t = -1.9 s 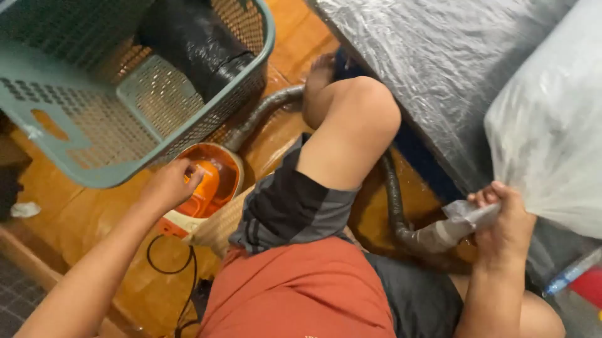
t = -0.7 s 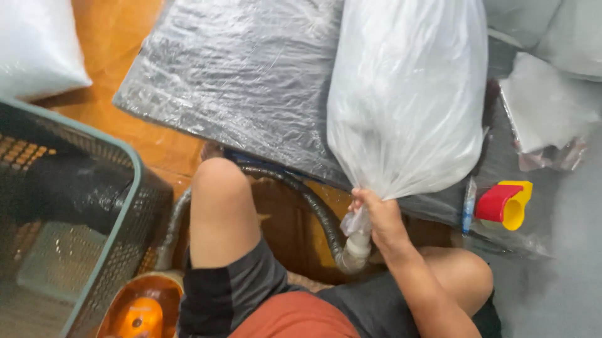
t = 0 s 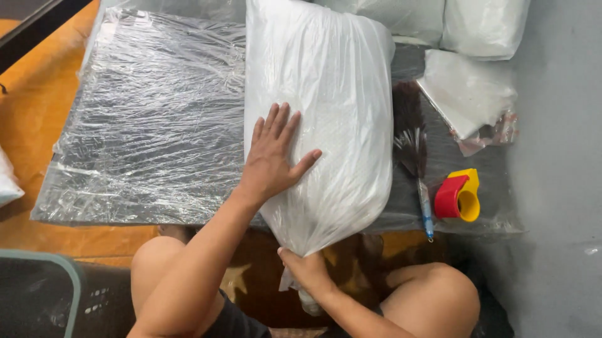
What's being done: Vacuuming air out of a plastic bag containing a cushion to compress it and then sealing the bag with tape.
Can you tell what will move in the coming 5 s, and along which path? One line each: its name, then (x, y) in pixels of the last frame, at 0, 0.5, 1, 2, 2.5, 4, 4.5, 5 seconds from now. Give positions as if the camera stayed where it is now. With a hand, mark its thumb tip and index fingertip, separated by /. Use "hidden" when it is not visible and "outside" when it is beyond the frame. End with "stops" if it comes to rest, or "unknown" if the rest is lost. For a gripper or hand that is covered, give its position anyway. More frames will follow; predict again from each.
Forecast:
white cushion in a plastic bag: (320, 117) (320, 131) (318, 132) (317, 124) stops
left hand: (318, 154)/(294, 113) (316, 163)/(296, 118) (317, 162)/(295, 118) (314, 164)/(295, 122) stops
right hand: (286, 252)/(287, 248) (276, 258)/(282, 248) stops

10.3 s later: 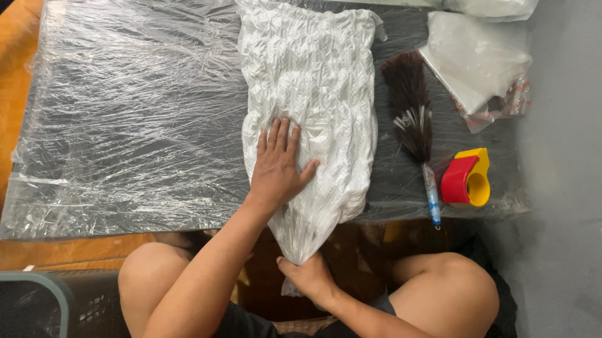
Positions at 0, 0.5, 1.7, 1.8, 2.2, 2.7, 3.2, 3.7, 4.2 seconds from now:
white cushion in a plastic bag: (309, 119) (309, 120) (308, 121) (309, 121) (308, 126) (315, 130) (313, 130) (313, 126) (313, 125)
left hand: (317, 161)/(294, 126) (315, 161)/(294, 127) (323, 162)/(305, 126) (347, 174)/(331, 136) (398, 203)/(379, 160) (391, 206)/(377, 169) (271, 144)/(236, 136) (276, 155)/(269, 158) (264, 150)/(271, 162)
right hand: (284, 262)/(285, 256) (284, 263)/(286, 253) (285, 263)/(287, 257) (284, 263)/(287, 249) (280, 276)/(287, 263) (282, 268)/(284, 256) (294, 262)/(292, 260) (298, 260)/(299, 261) (298, 261)/(298, 261)

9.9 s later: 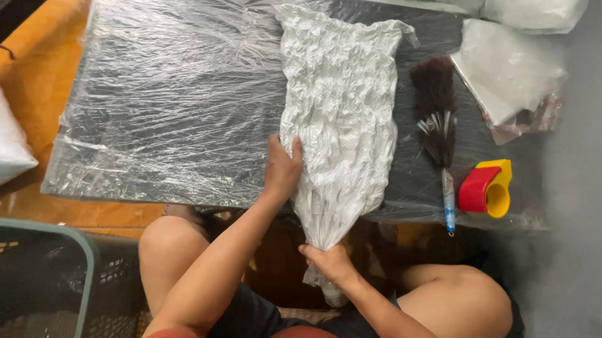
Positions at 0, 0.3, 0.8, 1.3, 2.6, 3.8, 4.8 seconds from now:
white cushion in a plastic bag: (340, 120) (342, 121) (342, 119) (345, 130) (333, 126) (341, 140) (338, 145)
grey vacuum hose: (334, 296) (336, 295) hidden hidden (339, 284) (338, 298) (342, 298)
left hand: (298, 140)/(285, 140) (306, 121)/(285, 104) (351, 46)/(339, 22) (360, 54)/(341, 31) (388, 64)/(357, 50) (343, 97)/(346, 66) (396, 141)/(386, 74)
right hand: (307, 250)/(307, 253) (307, 248)/(307, 251) (304, 249)/(305, 246) (299, 263)/(302, 249) (303, 246)/(303, 241) (305, 257)/(307, 259) (309, 256)/(309, 252)

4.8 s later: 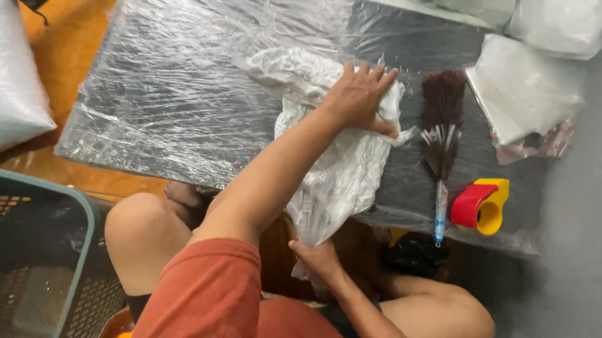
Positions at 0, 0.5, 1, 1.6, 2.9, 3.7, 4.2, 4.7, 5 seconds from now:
white cushion in a plastic bag: (337, 136) (337, 123) (334, 121) (337, 130) (336, 130) (328, 146) (329, 136) (334, 126) (332, 131)
grey vacuum hose: (323, 291) hidden hidden hidden hidden (324, 286) (321, 281) (324, 276) (319, 273)
left hand: (395, 138)/(392, 68) (402, 100)/(380, 56) (341, 48)/(306, 45) (337, 107)/(321, 42) (370, 109)/(339, 72) (334, 160)/(337, 86) (348, 145)/(360, 70) (349, 104)/(353, 43) (347, 116)/(351, 61)
right hand: (295, 244)/(297, 241) (296, 244)/(300, 244) (298, 247)/(300, 245) (298, 247)/(303, 236) (294, 244)/(299, 230) (289, 239)/(297, 249) (296, 235)/(296, 236) (302, 233)/(301, 230) (301, 233)/(299, 225)

